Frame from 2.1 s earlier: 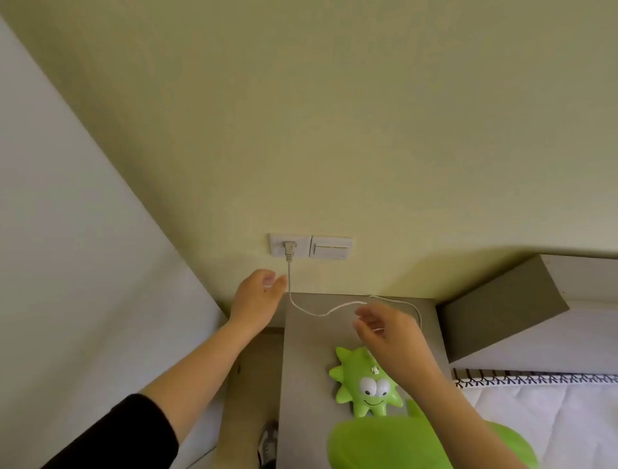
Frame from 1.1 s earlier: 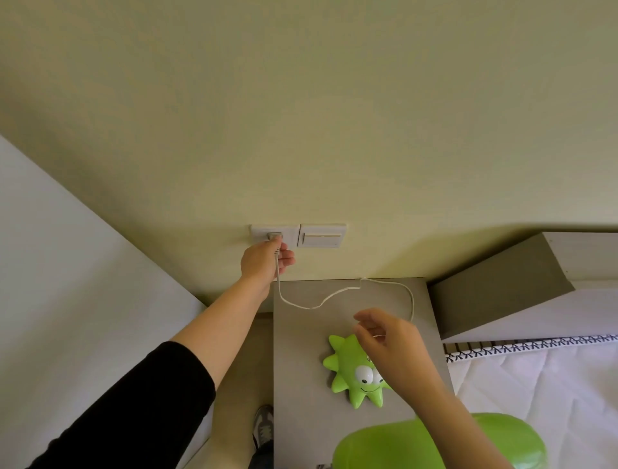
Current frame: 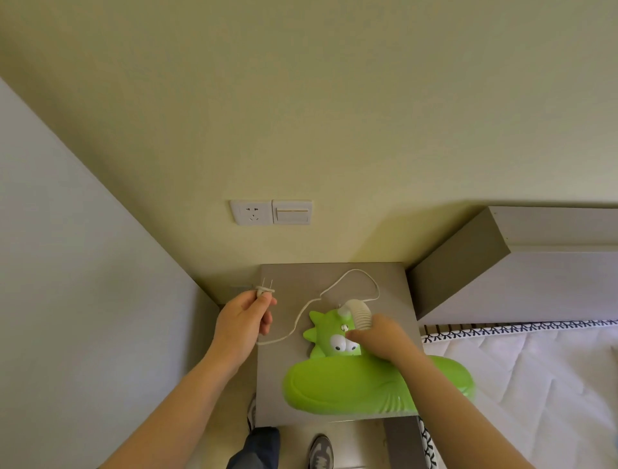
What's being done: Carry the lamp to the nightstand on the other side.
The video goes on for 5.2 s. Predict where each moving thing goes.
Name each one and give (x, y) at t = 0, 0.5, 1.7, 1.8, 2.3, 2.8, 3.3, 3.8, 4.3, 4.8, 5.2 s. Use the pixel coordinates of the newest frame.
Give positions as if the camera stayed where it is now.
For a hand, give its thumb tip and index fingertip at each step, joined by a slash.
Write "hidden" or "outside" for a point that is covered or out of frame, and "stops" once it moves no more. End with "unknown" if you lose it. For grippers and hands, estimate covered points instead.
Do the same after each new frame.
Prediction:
green cartoon desk lamp: (355, 362) (365, 367) outside outside outside hidden hidden hidden hidden hidden hidden
white two-prong plug with cord: (265, 291) (272, 325) outside outside hidden hidden hidden hidden hidden hidden hidden
left hand: (267, 292)/(278, 305) (273, 323)/(287, 335) outside outside unknown
right hand: (351, 332)/(365, 331) (374, 349)/(385, 349) outside outside unknown

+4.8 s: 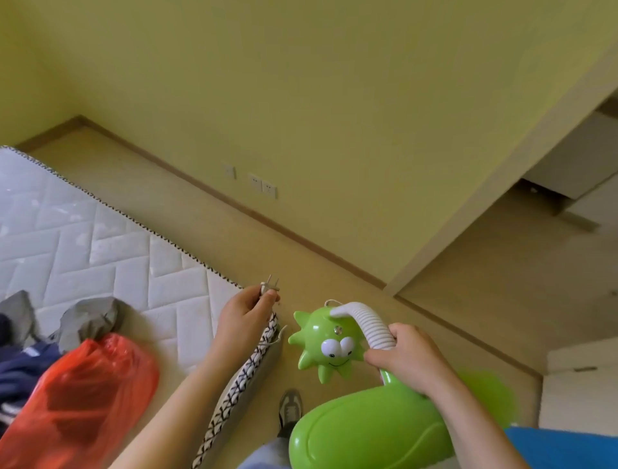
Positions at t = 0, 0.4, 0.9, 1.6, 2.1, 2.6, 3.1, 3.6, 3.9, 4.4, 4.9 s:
green cartoon desk lamp: (372, 395) (366, 260) (364, 162) (287, 106) (214, 71) (147, 43) (93, 31) (17, 1) outside outside outside
white two-prong plug with cord: (268, 288) (274, 199) (283, 135) (209, 100) (137, 73) (64, 39) (5, 27) outside outside outside outside
left hand: (271, 288)/(279, 301) (276, 201)/(284, 210) (287, 134)/(293, 143) (210, 100)/(219, 105) (137, 71)/(147, 77) (64, 36)/(76, 46) (5, 21)/(19, 35) outside outside outside outside
right hand: (363, 353)/(382, 352) (359, 234)/(368, 236) (349, 146)/(356, 146) (271, 97)/(276, 93) (196, 56)/(204, 65) (128, 34)/(135, 38) (73, 21)/(81, 27) outside outside outside outside

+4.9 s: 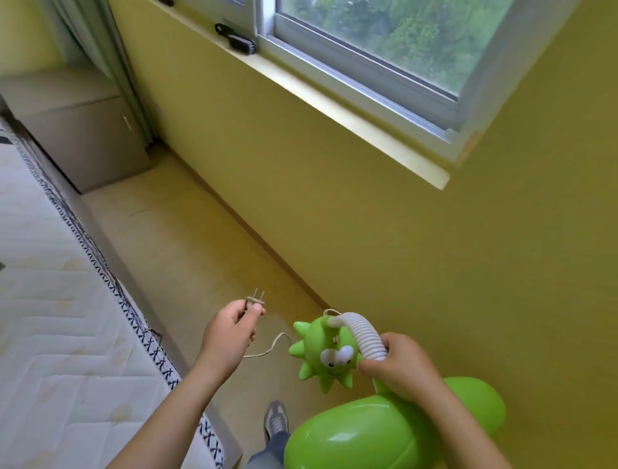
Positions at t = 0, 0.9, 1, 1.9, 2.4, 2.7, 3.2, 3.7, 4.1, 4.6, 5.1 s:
green cartoon desk lamp: (369, 401) (288, 174) (282, 165) (164, 105) (123, 91) (92, 64) (54, 43) (22, 16) outside outside (24, 14)
white two-prong plug with cord: (254, 303) (190, 164) (187, 157) (68, 95) (26, 78) outside outside outside outside outside outside
left hand: (256, 304)/(264, 314) (192, 165)/(203, 170) (188, 159)/(199, 161) (70, 91)/(81, 103) (27, 77)/(38, 84) outside/(8, 56) outside outside outside outside outside
right hand: (358, 361)/(372, 363) (272, 157)/(281, 154) (267, 148)/(275, 145) (152, 91)/(160, 89) (108, 76)/(122, 80) (78, 51)/(89, 54) (44, 33)/(51, 29) (11, 3)/(23, 7) outside outside (12, 6)/(16, 3)

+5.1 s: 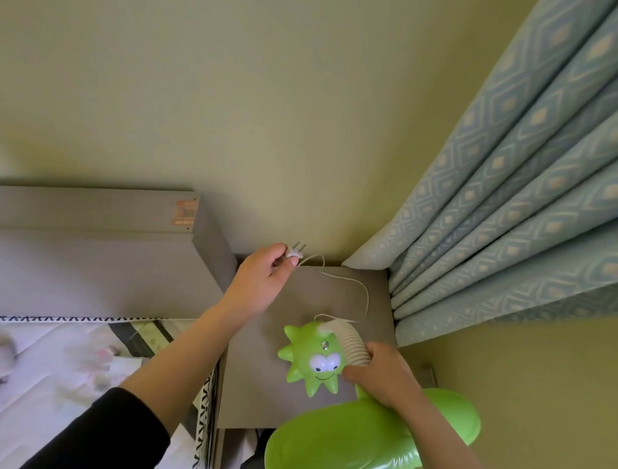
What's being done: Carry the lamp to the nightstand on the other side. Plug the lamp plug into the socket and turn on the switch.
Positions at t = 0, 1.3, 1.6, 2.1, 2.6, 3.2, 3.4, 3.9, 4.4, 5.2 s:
green cartoon desk lamp: (355, 406) (318, 380) (316, 378) (320, 376) (320, 376) (320, 376) (320, 376) (320, 376) hidden hidden
white two-prong plug with cord: (294, 254) (260, 271) (266, 270) (400, 294) outside outside outside outside (417, 427) (424, 406)
left hand: (294, 255)/(275, 269) (260, 275)/(252, 288) (266, 272)/(264, 281) (398, 301)/(394, 310) outside outside outside outside (418, 428)/(416, 432) (425, 410)/(423, 412)
right hand: (342, 369)/(356, 365) (306, 344)/(322, 346) (321, 333)/(340, 329) (483, 429)/(495, 420) outside outside outside outside (438, 457)/(435, 450) (434, 457)/(433, 453)

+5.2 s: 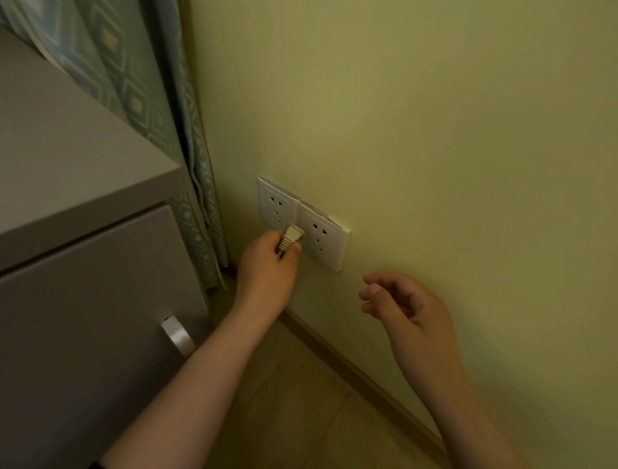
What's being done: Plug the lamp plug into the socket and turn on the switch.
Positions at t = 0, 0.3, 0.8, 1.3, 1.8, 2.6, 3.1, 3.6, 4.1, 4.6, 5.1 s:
white two-prong plug with cord: (292, 235) (303, 237) (309, 237) (310, 237) (310, 237) (317, 231) (319, 232) (317, 233) (322, 236) (322, 236) hidden
left hand: (299, 239)/(301, 249) (304, 240)/(300, 262) (310, 237)/(304, 254) (314, 239)/(304, 252) (314, 236)/(306, 243) (320, 227)/(314, 234) (316, 229)/(310, 236) (328, 238)/(312, 236) (343, 244)/(325, 200) (183, 77)/outside unknown
right hand: (372, 286)/(363, 280) (382, 288)/(371, 283) (379, 291)/(370, 285) (379, 291)/(369, 287) (384, 288)/(377, 284) (365, 295)/(358, 291) (378, 301)/(369, 295) (409, 307)/(400, 302) (437, 243)/(425, 236) (362, 74)/(335, 58) unknown

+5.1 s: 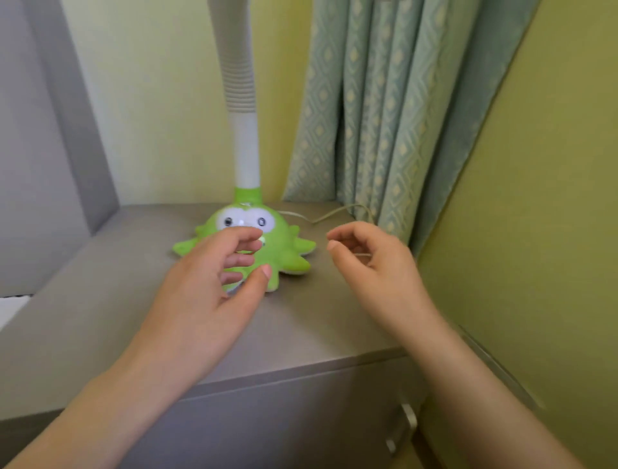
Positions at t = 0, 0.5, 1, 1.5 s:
left hand: (270, 272)/(274, 237) (194, 243)/(192, 215) (185, 237)/(183, 211) (188, 243)/(189, 217)
right hand: (331, 244)/(326, 242) (219, 219)/(229, 202) (223, 219)/(234, 199) (234, 213)/(239, 194)

